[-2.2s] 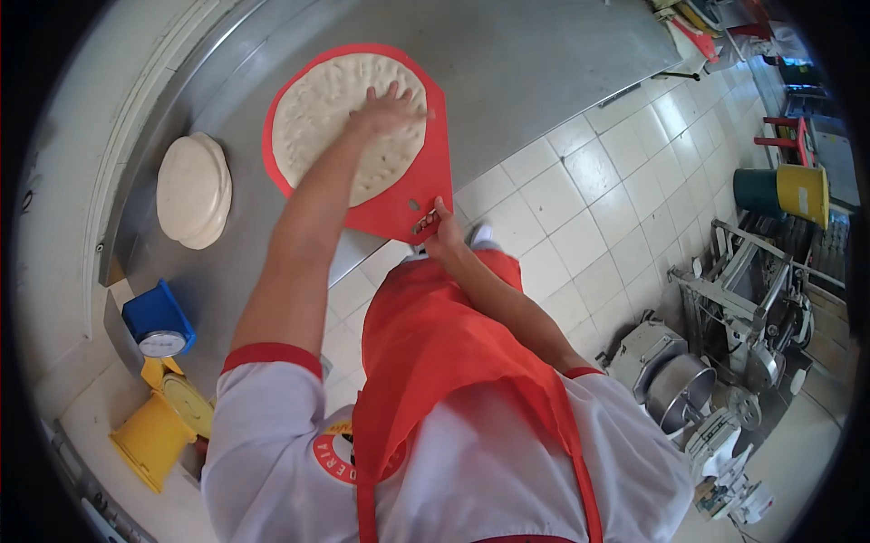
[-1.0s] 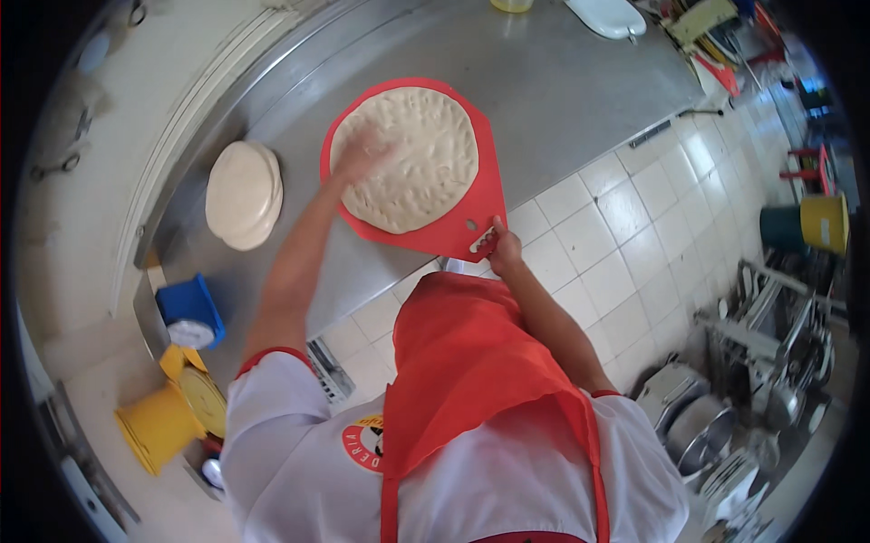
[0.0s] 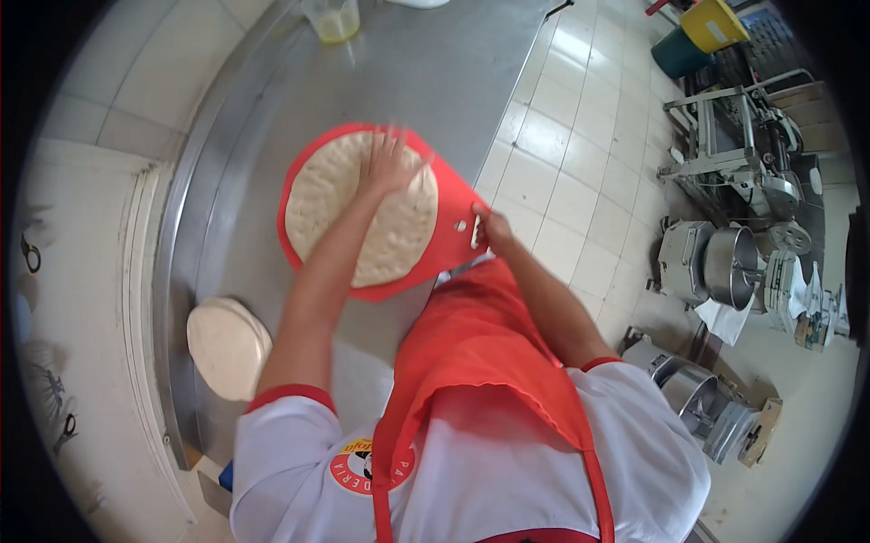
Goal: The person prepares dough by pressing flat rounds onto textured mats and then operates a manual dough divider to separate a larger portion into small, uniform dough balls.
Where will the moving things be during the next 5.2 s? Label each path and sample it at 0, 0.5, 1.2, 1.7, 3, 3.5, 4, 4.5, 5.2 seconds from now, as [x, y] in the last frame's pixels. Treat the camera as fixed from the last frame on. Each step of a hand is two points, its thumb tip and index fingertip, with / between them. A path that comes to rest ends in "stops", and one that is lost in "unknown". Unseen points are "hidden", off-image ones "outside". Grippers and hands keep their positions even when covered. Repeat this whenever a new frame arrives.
red dough plate: [378, 212] [383, 198] [396, 138] [345, 130] stops
flat dimpled dough round: [362, 209] [369, 195] [382, 136] [344, 126] stops
short black side lever of the dough divider: [559, 8] [559, 8] [559, 8] [559, 8] [559, 8] [559, 8] [559, 8] [559, 8] [541, 27]
left hand: [433, 173]/[402, 141] [414, 168]/[380, 145] [394, 79]/[375, 83] outside unknown
right hand: [474, 204]/[479, 221] [489, 181]/[488, 198] [580, 131]/[574, 139] [599, 75]/[597, 82] unknown

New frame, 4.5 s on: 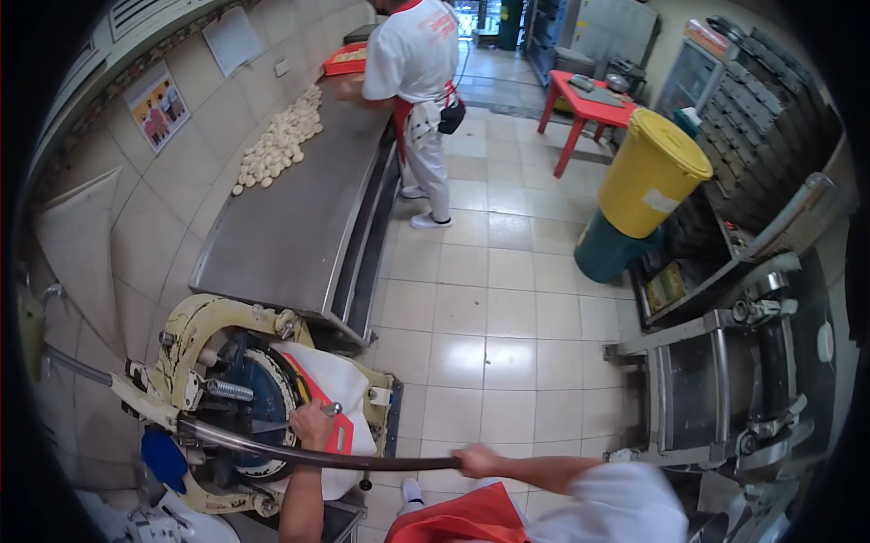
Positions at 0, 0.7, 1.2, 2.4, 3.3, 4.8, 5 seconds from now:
long dark press lever of the dough divider: [326, 459] [324, 444] [318, 464] [328, 439] stops
short black side lever of the dough divider: [367, 472] [365, 488] [364, 498] [367, 486] stops
silver cutting lever of the dough divider: [299, 418] [305, 437] stops
left hand: [332, 413]/[326, 415] [382, 438]/[378, 433] [367, 518]/[363, 516] [373, 515]/[372, 514] stops

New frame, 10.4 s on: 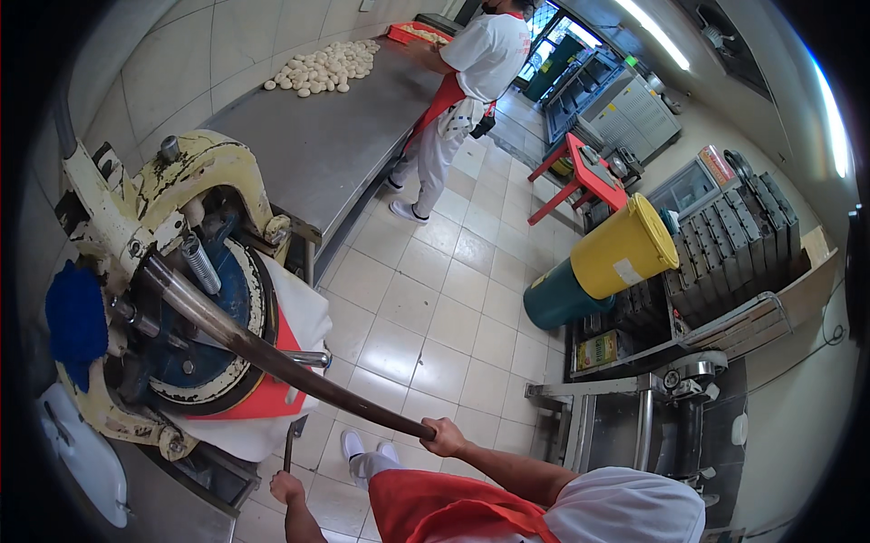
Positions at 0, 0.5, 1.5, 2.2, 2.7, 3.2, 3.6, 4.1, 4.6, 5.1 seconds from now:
long dark press lever of the dough divider: [281, 368] [283, 368] [281, 366] [276, 371] [326, 331] [309, 336] [294, 341] [295, 335] [356, 272] [363, 263]
right hand: [421, 438]/[428, 433] [421, 438]/[428, 433] [421, 438]/[427, 433] [421, 435]/[427, 431] [430, 434]/[432, 431] [428, 434]/[433, 430] [425, 437]/[430, 434] [440, 431]/[445, 427] [448, 425]/[458, 426] [453, 421]/[460, 424]

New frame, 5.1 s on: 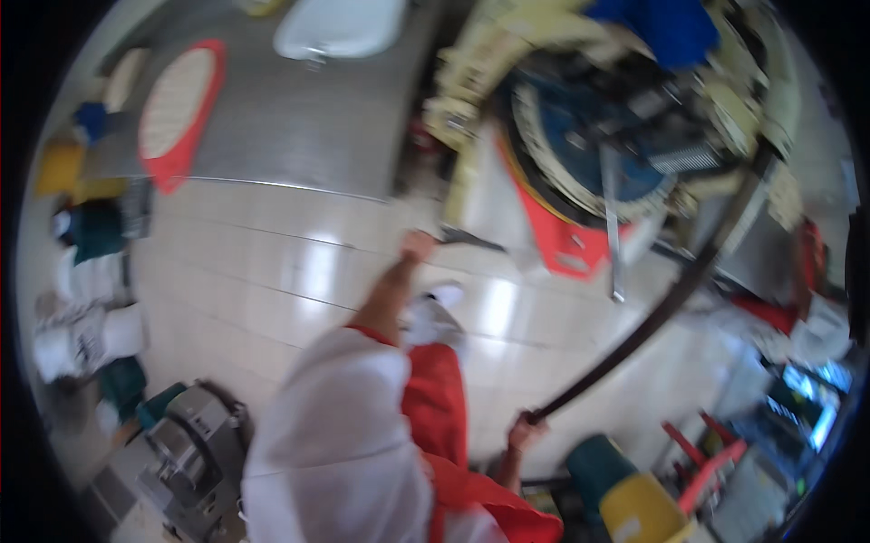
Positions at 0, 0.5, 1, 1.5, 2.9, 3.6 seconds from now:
long dark press lever of the dough divider: [673, 299] [676, 307] [672, 307] [673, 309] [681, 320] [668, 330]
right hand: [529, 414]/[527, 421] [528, 422]/[528, 435] [527, 423]/[527, 437] [528, 425]/[527, 438] [528, 438]/[528, 446] [528, 435]/[527, 443]

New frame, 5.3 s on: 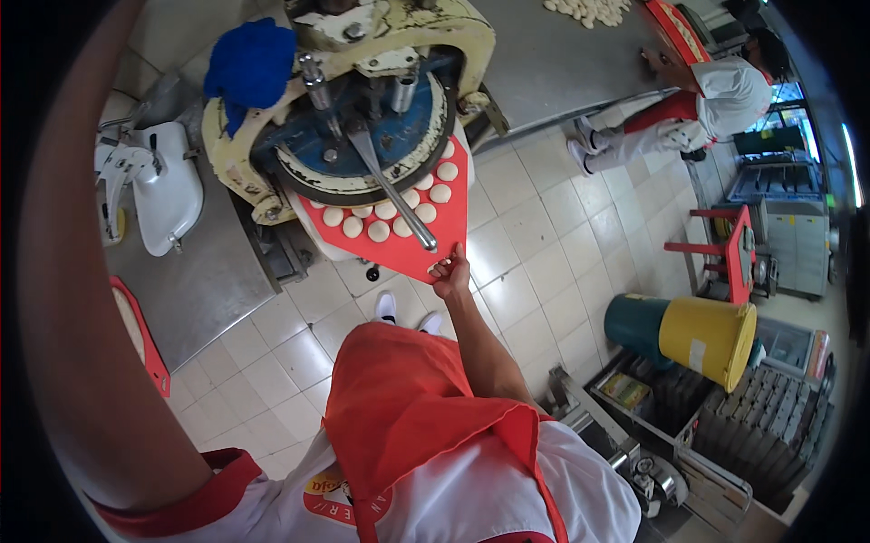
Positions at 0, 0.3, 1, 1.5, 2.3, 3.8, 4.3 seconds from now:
red textured dough plate: [397, 224] [418, 231] [552, 232] [599, 145] outside [390, 419] [288, 479]
batch of small dough balls: [389, 210] [413, 222] [562, 224] [614, 123] hidden hidden hidden
right hand: [461, 244]/[447, 249] [502, 269]/[491, 274] [629, 293]/[635, 283] [664, 221]/[671, 208] outside [449, 371]/[440, 377] [224, 368]/[229, 373]

